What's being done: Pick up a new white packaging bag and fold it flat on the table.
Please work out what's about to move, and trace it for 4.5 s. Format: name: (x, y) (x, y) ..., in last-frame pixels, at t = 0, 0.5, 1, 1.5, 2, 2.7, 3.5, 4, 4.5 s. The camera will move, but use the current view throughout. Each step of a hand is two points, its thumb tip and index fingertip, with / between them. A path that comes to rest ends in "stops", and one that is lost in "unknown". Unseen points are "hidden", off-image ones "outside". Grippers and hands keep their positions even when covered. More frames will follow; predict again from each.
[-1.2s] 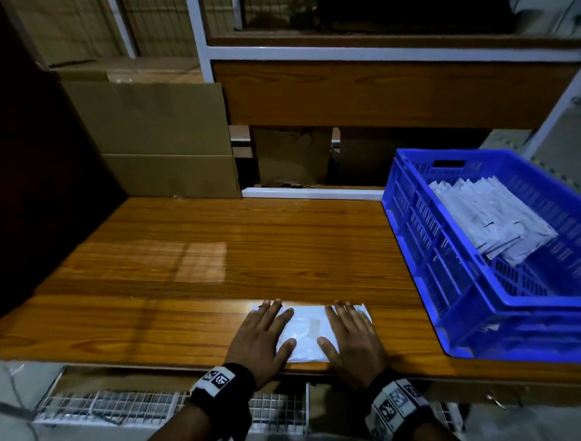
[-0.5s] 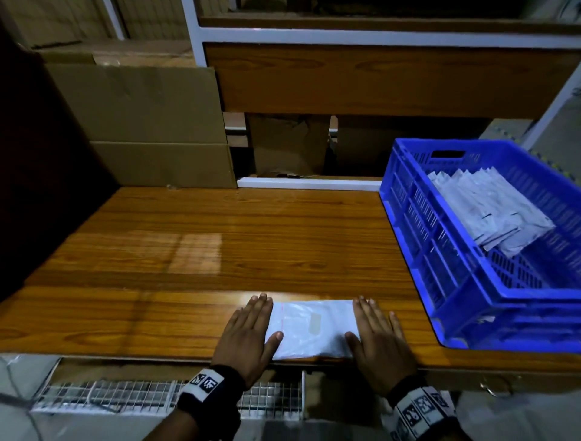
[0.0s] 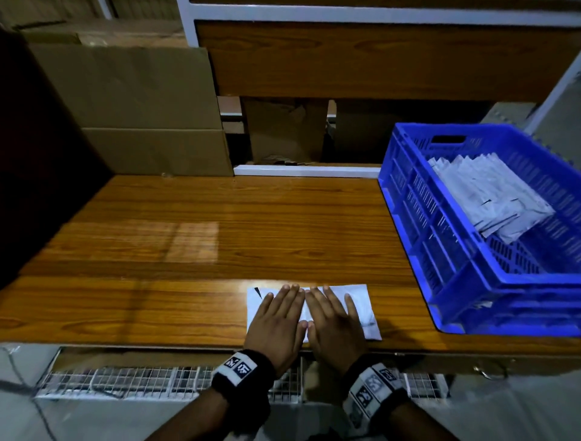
white packaging bag: (311, 313) (311, 313) (310, 325) (315, 306) (315, 312) (313, 314) (312, 314) (311, 319) (344, 297)
left hand: (305, 324)/(301, 297) (291, 319)/(282, 290) (272, 361)/(284, 319) (269, 289)/(255, 266) (305, 308)/(303, 283) (299, 313)/(292, 291) (277, 314)/(270, 283) (276, 313)/(272, 286) (269, 250)/(269, 227)
right hand: (311, 328)/(309, 300) (330, 314)/(333, 292) (347, 354)/(336, 314) (362, 303)/(373, 277) (309, 312)/(309, 291) (316, 317)/(321, 292) (350, 318)/(354, 293) (327, 358)/(308, 321) (361, 312)/(334, 288)

